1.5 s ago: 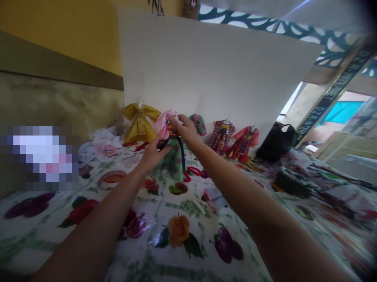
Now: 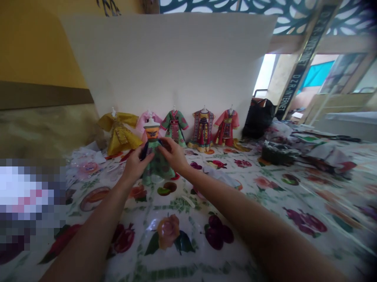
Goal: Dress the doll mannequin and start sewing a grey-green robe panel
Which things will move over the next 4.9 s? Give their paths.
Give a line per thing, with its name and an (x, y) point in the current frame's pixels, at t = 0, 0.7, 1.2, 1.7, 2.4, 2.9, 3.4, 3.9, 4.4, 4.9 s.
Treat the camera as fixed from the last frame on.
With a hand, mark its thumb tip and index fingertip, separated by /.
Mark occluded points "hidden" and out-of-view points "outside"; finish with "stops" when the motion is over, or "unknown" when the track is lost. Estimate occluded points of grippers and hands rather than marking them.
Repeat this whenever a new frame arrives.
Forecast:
grey-green robe panel with red trim and white lining: (227, 180) (227, 180) (227, 180) (227, 180) (227, 180) (227, 180) (207, 186) (221, 168) (219, 174) (217, 176)
left hand: (155, 153)/(151, 148) (156, 152)/(154, 147) (155, 153)/(152, 149) (157, 154)/(154, 149) (158, 157)/(155, 150) (156, 156)/(153, 150) (150, 155)/(149, 147) (130, 142)/(130, 138) (160, 157)/(154, 150) (164, 163)/(159, 161)
right hand: (158, 148)/(157, 141) (158, 150)/(161, 139) (160, 154)/(162, 148) (159, 151)/(159, 138) (176, 136)/(175, 128) (185, 149)/(181, 145) (211, 181)/(207, 180) (226, 151)/(228, 152) (216, 159)/(217, 162) (213, 163)/(214, 166)

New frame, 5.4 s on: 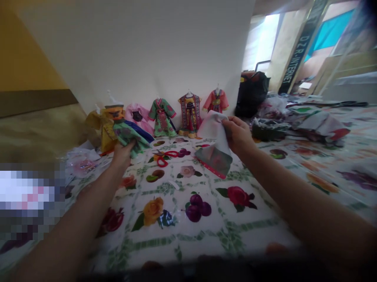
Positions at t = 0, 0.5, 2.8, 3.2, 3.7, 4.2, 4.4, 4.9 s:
doll mannequin in green skirt and orange bodice: (125, 130) (139, 136) (143, 135) stops
grey-green robe panel with red trim and white lining: (214, 144) (228, 132) (220, 139) (190, 143) (164, 158) (164, 167) stops
left hand: (137, 139)/(132, 137) (147, 145)/(142, 143) (205, 140)/(205, 142) (169, 131)/(171, 132) (149, 148)/(151, 148) (146, 154)/(151, 152) (148, 155)/(152, 151) (151, 155)/(155, 154)
right hand: (221, 121)/(223, 121) (240, 108)/(242, 109) unknown

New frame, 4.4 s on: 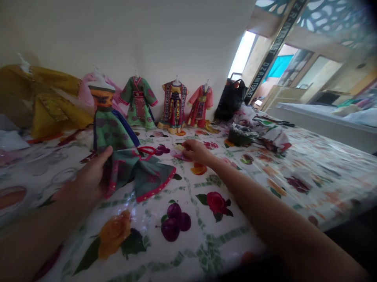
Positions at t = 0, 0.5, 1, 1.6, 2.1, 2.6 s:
small pale yellow fabric strip: (180, 146) (180, 138) (192, 131) (196, 140) (188, 156) (196, 166)
right hand: (184, 151)/(183, 148) (185, 133)/(185, 135) (197, 122)/(199, 124) (199, 133)/(199, 130) (185, 152)/(182, 150) (192, 153)/(195, 158)

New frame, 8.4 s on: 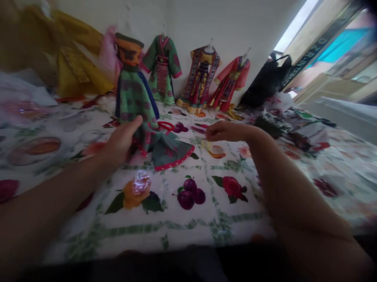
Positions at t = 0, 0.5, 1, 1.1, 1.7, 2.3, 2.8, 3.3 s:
small pale yellow fabric strip: (208, 146) (208, 107) (198, 123) (194, 125) (195, 123) (194, 125) hidden hidden
left hand: (142, 117)/(148, 121) (141, 117)/(148, 124) (141, 118)/(147, 124) (141, 118)/(147, 124) (143, 118)/(147, 126) (142, 123)/(134, 127) (156, 130)/(153, 137) (150, 118)/(159, 131)
right hand: (209, 141)/(211, 142) (216, 105)/(220, 106) (203, 121)/(202, 123) (200, 126)/(197, 128) (202, 128)/(199, 128) (206, 112)/(204, 111) (163, 146)/(163, 134) (176, 129)/(174, 131)

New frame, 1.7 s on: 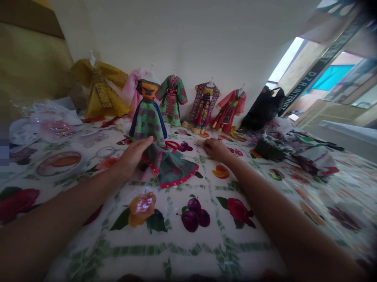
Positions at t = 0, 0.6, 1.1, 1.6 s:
left hand: (155, 139)/(157, 145) (154, 143)/(148, 146) (166, 149)/(163, 155) (161, 140)/(168, 150)
right hand: (206, 148)/(203, 148) (210, 134)/(207, 133) (171, 164)/(171, 153) (183, 149)/(181, 150)

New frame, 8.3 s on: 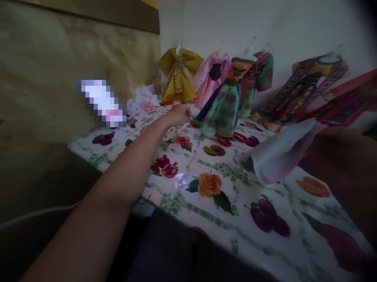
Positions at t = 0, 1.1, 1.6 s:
grey-green robe panel with red trim and white lining: (283, 152) hidden (275, 190)
left hand: (187, 120)/(190, 119) (259, 149)/(262, 148) (265, 180)/(278, 167)

